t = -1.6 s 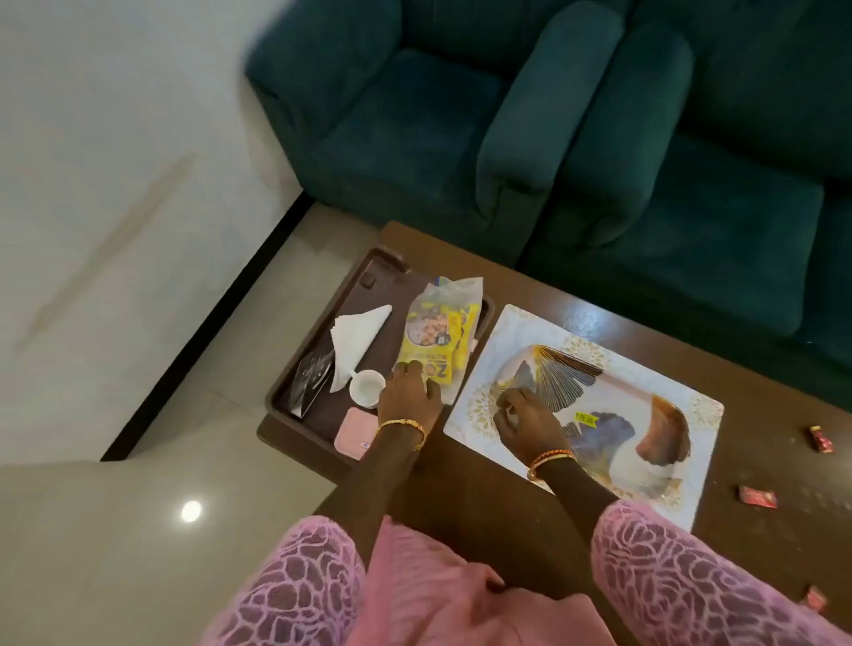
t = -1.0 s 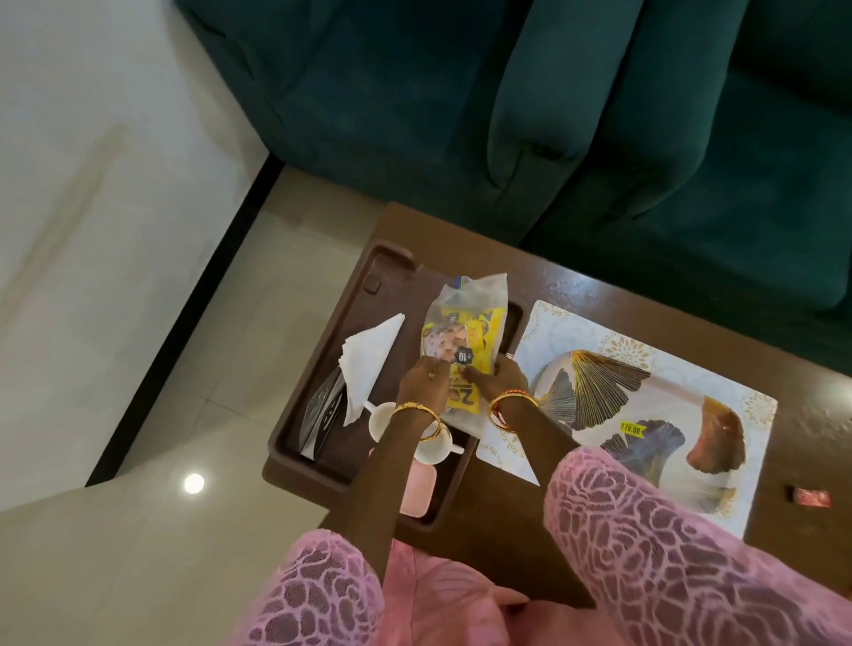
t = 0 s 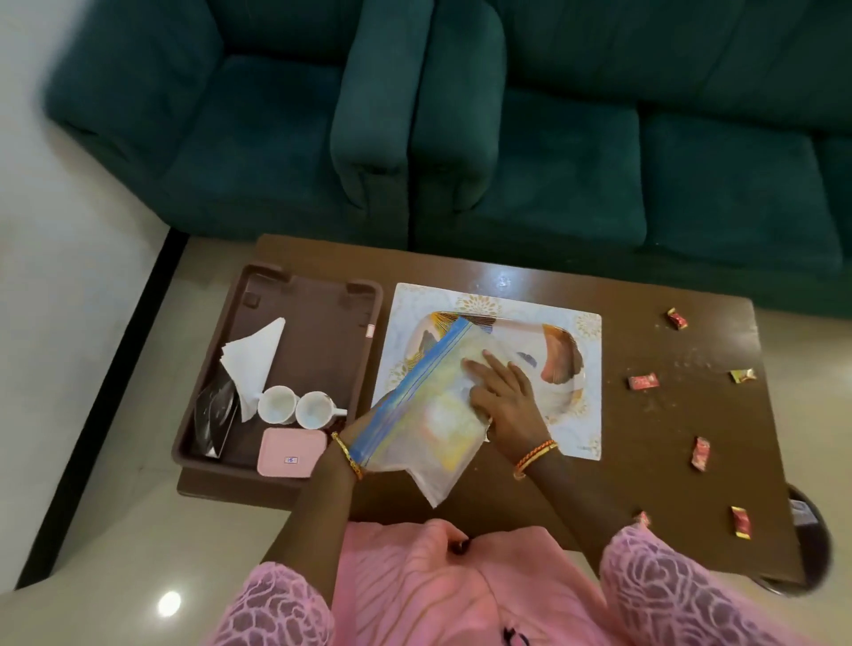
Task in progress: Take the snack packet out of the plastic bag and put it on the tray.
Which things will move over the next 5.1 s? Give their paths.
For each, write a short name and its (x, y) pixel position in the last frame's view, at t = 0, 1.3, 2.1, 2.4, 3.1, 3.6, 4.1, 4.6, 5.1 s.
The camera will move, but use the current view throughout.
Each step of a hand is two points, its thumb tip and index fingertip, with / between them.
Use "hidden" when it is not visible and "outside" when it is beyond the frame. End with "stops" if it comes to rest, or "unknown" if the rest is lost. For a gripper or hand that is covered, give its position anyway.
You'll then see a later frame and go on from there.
clear zip bag with blue seal: (429, 413) (563, 450) (548, 478) (541, 488) (533, 508) (520, 515) (506, 498) (523, 446) (534, 407)
yellow Zoff snack packet: (437, 410) hidden (525, 442) (529, 469) (497, 450) (487, 468) (563, 491) (618, 370) (562, 346)
yellow Zoff snack packet: hidden hidden (509, 477) (513, 495) (492, 510) (482, 518) (482, 487) (485, 440) (473, 442)
left hand: (346, 436)/(349, 437) (545, 446)/(535, 460) (459, 461)/(445, 473) (459, 475)/(443, 494) (458, 511)/(449, 540) (448, 508)/(432, 546) (447, 462)/(439, 483) (464, 430)/(457, 458) (496, 405)/(491, 426)
right hand: (479, 406)/(477, 413) (590, 428)/(594, 434) (603, 433)/(601, 425) (595, 436)/(591, 424) (495, 500)/(502, 482) (507, 493)/(499, 487) (601, 476)/(611, 482) (638, 375)/(637, 368) (579, 343)/(584, 334)

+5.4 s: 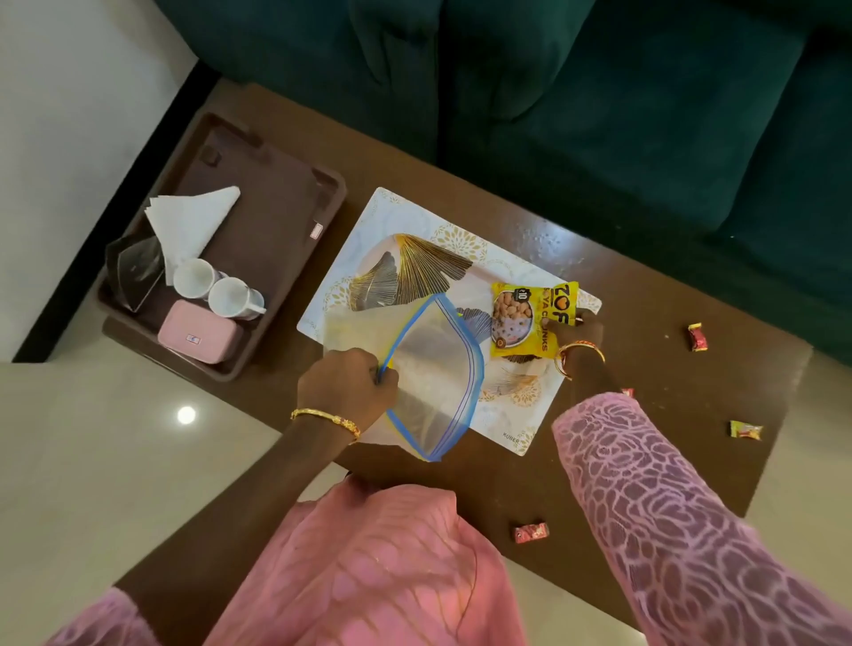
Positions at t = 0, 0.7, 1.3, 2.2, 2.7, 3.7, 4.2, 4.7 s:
clear zip bag with blue seal: (413, 376) (323, 398) (301, 411) (314, 399) (328, 397) (374, 376) (361, 374) (361, 379)
yellow Zoff snack packet: (307, 396) (290, 390) (311, 380) (247, 433) (422, 411) (497, 379) (498, 369) (501, 373)
left hand: (388, 368)/(361, 393) (242, 389)/(242, 364) (225, 396)/(227, 389) (252, 397)/(257, 405) (281, 399)/(287, 401) (345, 389)/(339, 410) (327, 385)/(326, 408) (326, 391)/(324, 410)
right hand: (542, 325)/(562, 319) (385, 386)/(376, 382) (323, 396)/(343, 393) (310, 460)/(291, 458) (493, 439)/(474, 455) (511, 340)/(512, 321) (531, 367)/(563, 381) (504, 379)/(527, 393)

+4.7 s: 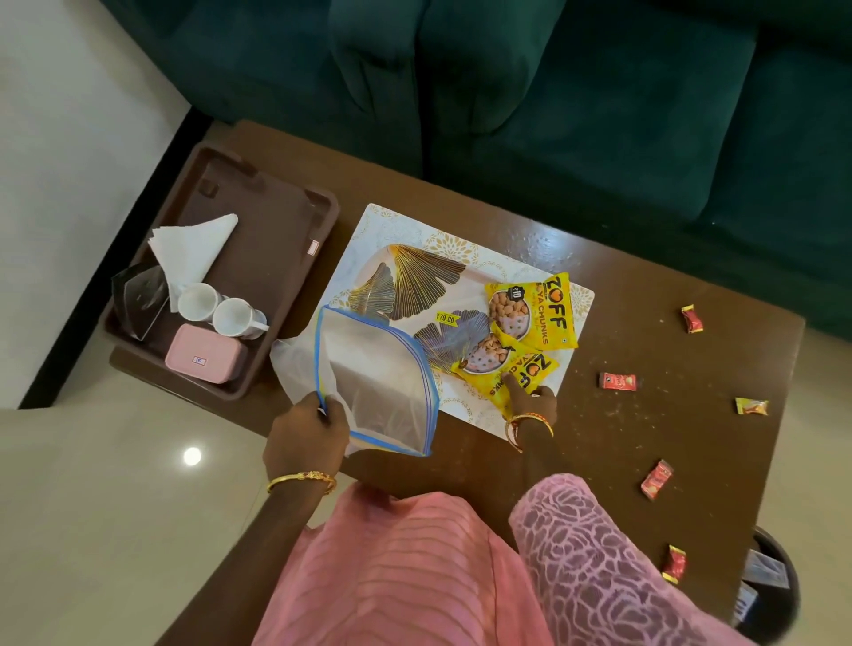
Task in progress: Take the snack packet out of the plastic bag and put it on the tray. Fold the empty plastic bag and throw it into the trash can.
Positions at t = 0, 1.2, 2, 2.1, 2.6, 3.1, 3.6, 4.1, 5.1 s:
clear zip bag with blue seal: (366, 380) (286, 408) (231, 531) (227, 544) (178, 568) (153, 554) (98, 594) (102, 636) outside
left hand: (332, 393)/(332, 414) (279, 377)/(296, 412) (266, 389)/(277, 397) (260, 388)/(266, 400) (249, 465)/(258, 417) (291, 444)/(308, 428) (260, 467)/(291, 452) (241, 401)/(302, 456) (591, 564)/(619, 508)
right hand: (506, 374)/(531, 388) (387, 411)/(397, 391) (426, 448)/(431, 442) (431, 460)/(469, 443) (377, 500)/(394, 487) (345, 448)/(450, 411) (309, 477)/(334, 433) (357, 482)/(330, 484) (628, 642)/(624, 595)

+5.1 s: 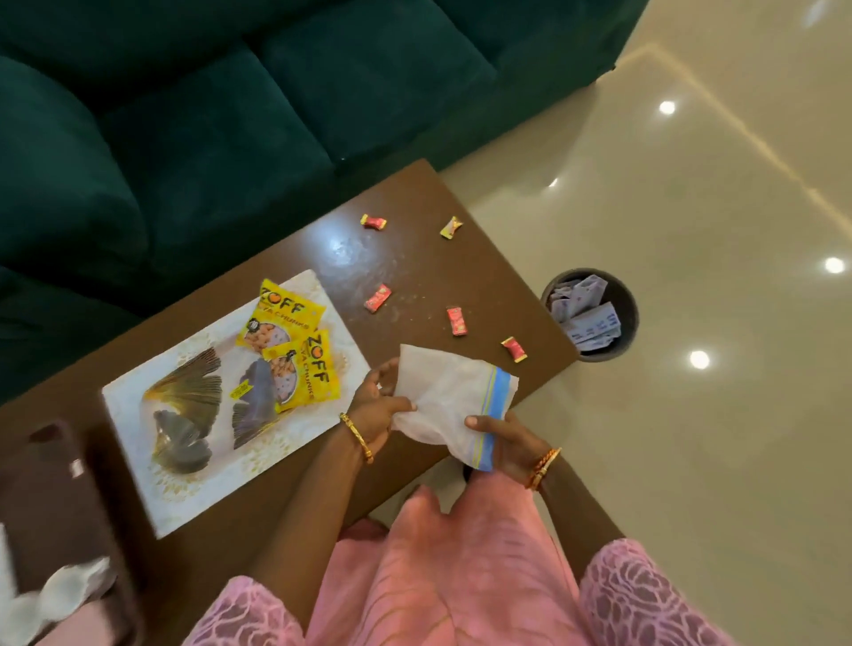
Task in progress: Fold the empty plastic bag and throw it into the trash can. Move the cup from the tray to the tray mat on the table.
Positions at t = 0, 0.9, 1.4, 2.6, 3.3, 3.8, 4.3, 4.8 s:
clear zip bag with blue seal: (453, 400) (606, 298) (592, 296) (511, 383) hidden hidden hidden hidden
small white cup: (19, 621) (19, 621) (19, 621) (19, 621) (19, 621) (15, 623) (30, 613) (3, 589)
small white cup: (69, 590) (69, 590) (69, 590) (69, 590) (69, 590) (55, 596) (57, 594) (45, 541)
left hand: (414, 415)/(405, 367) (573, 312)/(564, 314) (571, 323)/(564, 319) (268, 521)/(244, 486) (87, 643)/(68, 640) outside (5, 623)/(8, 612) outside
right hand: (462, 426)/(450, 405) (600, 329)/(613, 336) (593, 333)/(596, 331) (309, 491)/(317, 457) (130, 555)/(126, 547) (69, 575)/(79, 562) (79, 569)/(94, 559) (89, 526)/(104, 510)

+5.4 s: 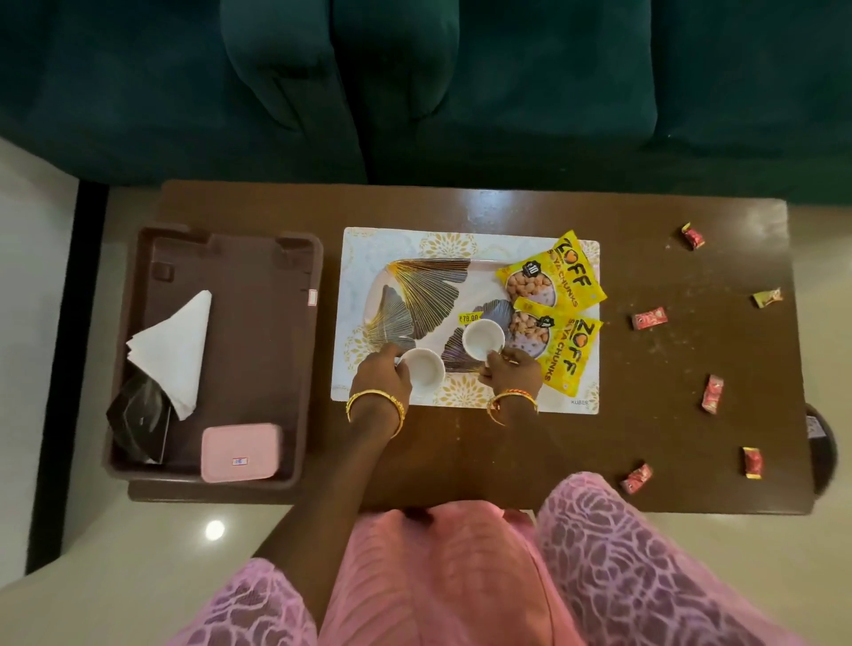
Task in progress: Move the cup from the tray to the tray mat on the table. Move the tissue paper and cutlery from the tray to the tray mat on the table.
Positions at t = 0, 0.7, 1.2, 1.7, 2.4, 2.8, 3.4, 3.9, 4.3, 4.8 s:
small white cup: (421, 372) (450, 362) (482, 311) (500, 300) stops
small white cup: (483, 340) (498, 345) (498, 345) (495, 348) (499, 347) (499, 343) stops
folded white tissues: (173, 350) (173, 350) (173, 350) (173, 350) (173, 350) (173, 350) (173, 350) (173, 350) (179, 369) (151, 345)
left hand: (402, 360)/(400, 354) (438, 345)/(434, 338) (468, 299)/(465, 298) (482, 358)/(472, 348) (494, 358)/(487, 348) (478, 347)/(473, 349) (276, 444)/(283, 443) (142, 464)/(105, 457) (160, 455)/(128, 442) (152, 459)/(123, 446)
right hand: (489, 358)/(496, 355) (507, 361)/(511, 364) (490, 298)/(489, 294) (513, 300)/(516, 295) (515, 299)/(514, 301) (535, 291)/(531, 297) (372, 360)/(380, 377) (171, 380)/(162, 364) (188, 349)/(160, 331) (172, 328)/(158, 321)

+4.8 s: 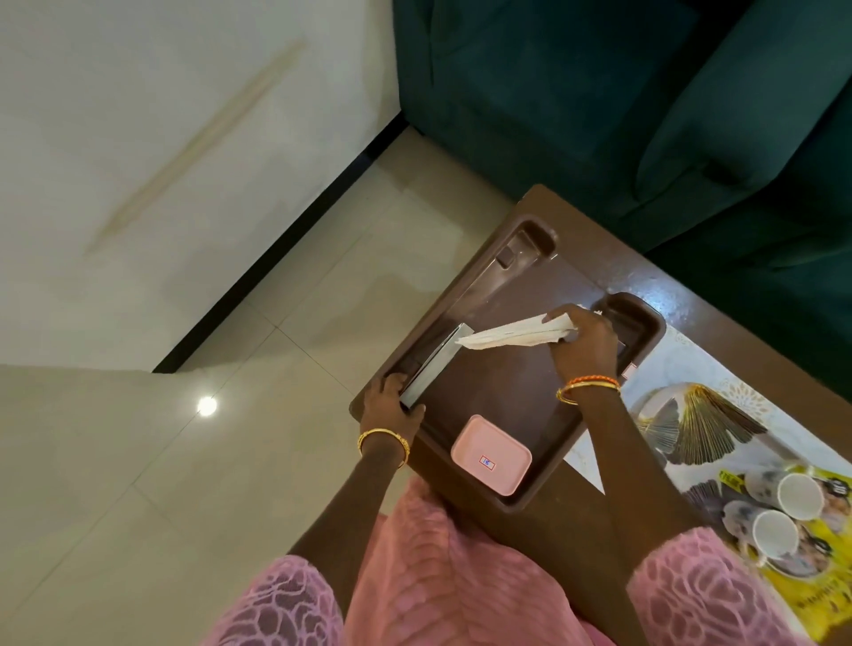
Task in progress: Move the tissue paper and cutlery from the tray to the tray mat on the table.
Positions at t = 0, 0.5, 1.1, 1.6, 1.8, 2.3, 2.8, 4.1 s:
folded white tissues: (522, 333) (448, 361) (441, 361) (444, 355) (448, 353) (575, 392) (741, 454) (764, 435)
dark shiny napkin holder: (434, 365) (425, 364) (425, 369) (434, 365) (440, 361) (556, 398) (725, 470) (757, 441)
left hand: (422, 407)/(400, 376) (425, 412)/(392, 370) (424, 394)/(410, 374) (438, 382)/(424, 368) (434, 378)/(424, 362) (540, 407)/(543, 384) (715, 453)/(725, 431) (718, 428)/(727, 394)
right hand: (555, 335)/(547, 321) (472, 361)/(459, 349) (460, 359)/(447, 351) (466, 366)/(448, 326) (473, 366)/(454, 324) (620, 428)/(614, 388) (760, 485)/(764, 453) (798, 466)/(804, 447)

